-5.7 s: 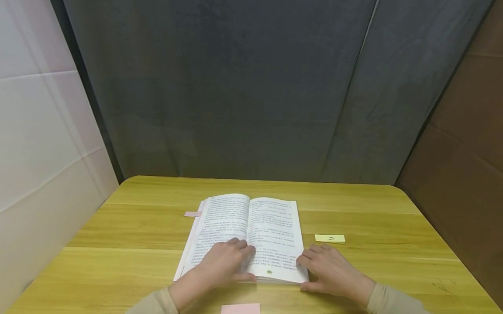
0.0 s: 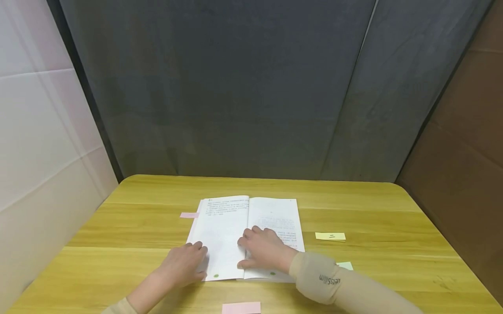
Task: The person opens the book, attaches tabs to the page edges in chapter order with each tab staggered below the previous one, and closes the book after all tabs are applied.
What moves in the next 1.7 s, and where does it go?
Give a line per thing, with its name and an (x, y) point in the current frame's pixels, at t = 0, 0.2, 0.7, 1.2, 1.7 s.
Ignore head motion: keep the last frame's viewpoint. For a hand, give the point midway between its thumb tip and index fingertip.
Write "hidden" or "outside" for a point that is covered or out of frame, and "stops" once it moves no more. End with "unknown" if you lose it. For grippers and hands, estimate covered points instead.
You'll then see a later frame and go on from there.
right hand: (229, 254) (229, 256) (228, 265) (228, 266) unknown

